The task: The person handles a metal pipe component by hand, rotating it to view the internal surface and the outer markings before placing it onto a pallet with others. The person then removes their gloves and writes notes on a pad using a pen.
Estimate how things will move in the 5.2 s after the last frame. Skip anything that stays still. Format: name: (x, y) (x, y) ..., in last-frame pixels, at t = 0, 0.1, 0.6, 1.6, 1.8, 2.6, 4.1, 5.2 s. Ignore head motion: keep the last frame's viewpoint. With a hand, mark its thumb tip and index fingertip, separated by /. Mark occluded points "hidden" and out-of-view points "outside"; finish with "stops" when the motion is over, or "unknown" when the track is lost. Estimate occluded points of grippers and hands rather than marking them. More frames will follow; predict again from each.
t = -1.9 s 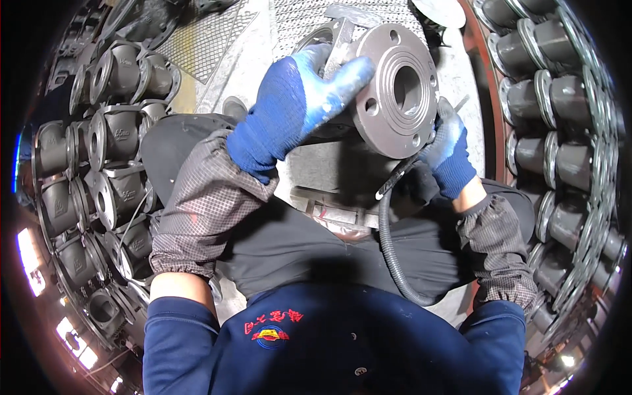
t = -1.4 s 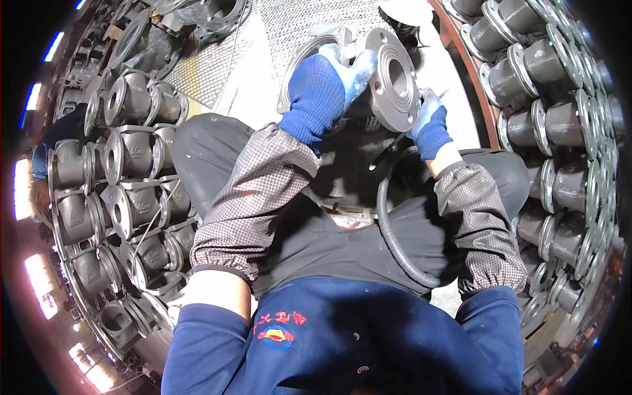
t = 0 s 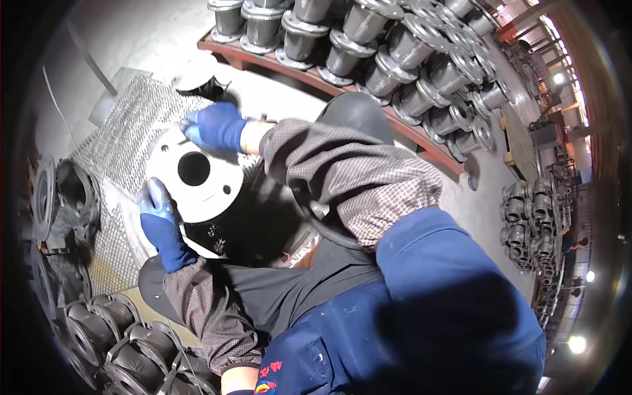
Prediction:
flanged metal pipe fitting: (200, 183) (183, 187) (181, 197) (449, 126) (493, 121) (476, 101) stops
thin metal scraper blade: (184, 141) (175, 142) (142, 144) (497, 138) (530, 147) (509, 110) (406, 187) hidden
gray corrugated hose: (331, 233) (331, 233) (331, 233) (331, 233) (331, 233) (331, 233) (331, 233) (357, 221)
left hand: (158, 180)/(155, 180) (141, 189)/(139, 184) (157, 217)/(157, 220) (432, 109)/(439, 97) (492, 103)/(493, 105) (479, 101)/(479, 98) (470, 156)/(492, 130) (299, 189)/(292, 194)
right hand: (191, 124)/(193, 121) (180, 136)/(183, 135) (157, 149)/(159, 152) (478, 134)/(474, 123) (523, 136)/(516, 124) (501, 106)/(496, 105) (395, 190)/(387, 193) (405, 197)/(407, 200)

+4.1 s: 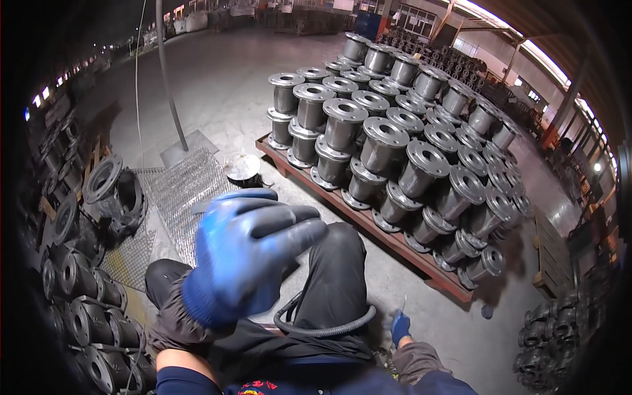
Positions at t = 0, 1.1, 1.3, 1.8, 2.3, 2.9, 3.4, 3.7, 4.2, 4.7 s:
thin metal scraper blade: (403, 307) hidden hidden hidden (391, 283) (385, 311) hidden hidden hidden (367, 312)
gray corrugated hose: (321, 332) (341, 323) (349, 326) (361, 330) (330, 325) (311, 311) (306, 311) (313, 312) (306, 306) (304, 302)
left hand: (292, 248)/(311, 231) (292, 285)/(287, 288) (299, 284)/(297, 288) (309, 283)/(311, 286) (282, 283)/(281, 284) (261, 291)/(260, 292) (263, 292)/(259, 298) (265, 293)/(260, 297) (266, 288)/(263, 292) (266, 295)/(264, 294)
right hand: (390, 309)/(383, 311) (396, 316)/(398, 319) (396, 309)/(400, 311) (385, 277)/(384, 281) (381, 282)/(379, 283) (390, 307)/(384, 311) (384, 316)/(382, 315) (392, 301)/(390, 299) (375, 317)/(372, 321) (365, 308)/(363, 310)

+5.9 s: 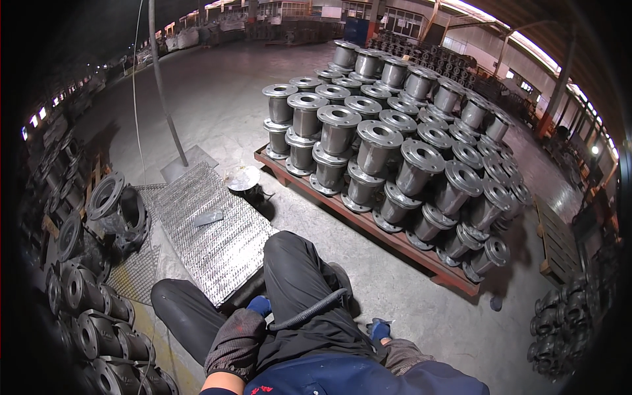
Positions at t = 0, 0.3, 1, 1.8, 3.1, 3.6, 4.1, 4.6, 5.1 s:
right hand: (378, 318)/(375, 320) (380, 315)/(378, 315) (374, 315)/(369, 318) (376, 317)/(372, 320) (373, 317)/(372, 317) (366, 319)/(363, 324) (366, 320)/(366, 322) (363, 321)/(365, 321) (371, 317)/(372, 322)

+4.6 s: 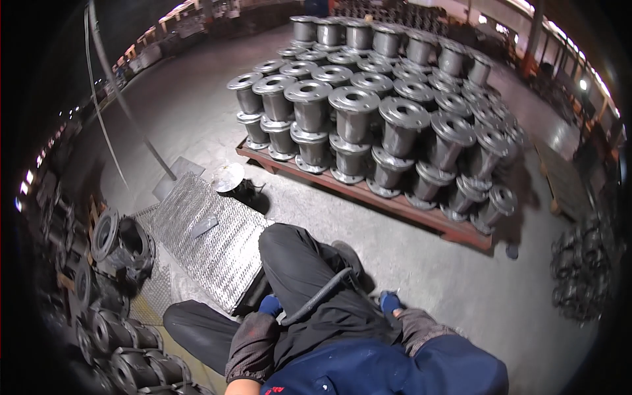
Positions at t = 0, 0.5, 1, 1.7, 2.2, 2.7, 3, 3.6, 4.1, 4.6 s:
thin metal scraper blade: hidden hidden hidden hidden hidden hidden (401, 289) hidden hidden (268, 191)
gray corrugated hose: (316, 298) (334, 297) (333, 295) (330, 296) (331, 298) (331, 297) (331, 297) (348, 279) (327, 283) (307, 314)
left hand: (288, 299)/(286, 298) (301, 296)/(296, 294) (299, 296)/(293, 294) (297, 296)/(292, 295) (297, 296)/(292, 295) (295, 294)/(290, 294) (295, 295)/(291, 294) (294, 290)/(292, 292) (281, 282)/(283, 285) (122, 280)/(102, 280)
right hand: (382, 296)/(384, 296) (389, 290)/(391, 296) (387, 291)/(389, 296) (388, 290)/(388, 296) (388, 290)/(388, 296) (385, 291)/(384, 296) (386, 291)/(386, 296) (393, 254)/(390, 255) (304, 164)/(283, 150) (235, 204)/(229, 205)

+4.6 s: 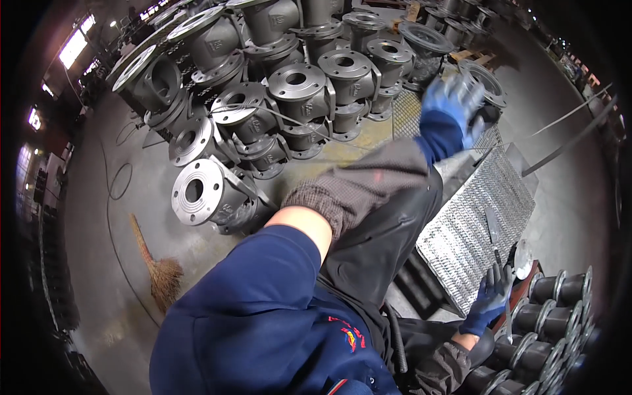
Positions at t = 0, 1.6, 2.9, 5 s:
thin metal scraper blade: (508, 316) (503, 294) (480, 307) hidden
left hand: (479, 121)/(480, 88) (280, 75)/(266, 76) (434, 285)/(437, 278) (487, 221)/(487, 221)
right hand: (511, 280)/(509, 266) (492, 262)/(488, 251) (471, 289)/(456, 281) (484, 240)/(480, 243)

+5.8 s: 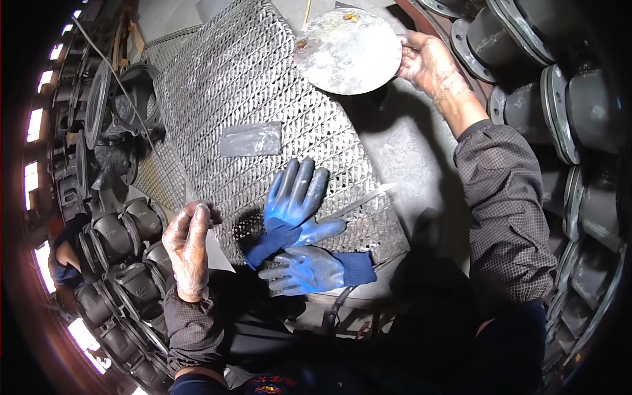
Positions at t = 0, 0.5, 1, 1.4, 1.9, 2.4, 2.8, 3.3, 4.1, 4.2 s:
round flat-topped metal stand: (347, 51) (406, 101) (410, 110) stops
dark flat sheet: hidden hidden (420, 52) (436, 59) (437, 64) (445, 74) stops
left hand: (201, 210)/(208, 206) (200, 212)/(207, 207) (204, 199)/(211, 198) stops
right hand: (407, 34)/(395, 37) (468, 94)/(455, 98) (438, 37)/(432, 35) (436, 41)/(430, 48) (424, 72)/(427, 64) (430, 66)/(423, 72) (430, 76)/(421, 74) (434, 80)/(426, 78) stops

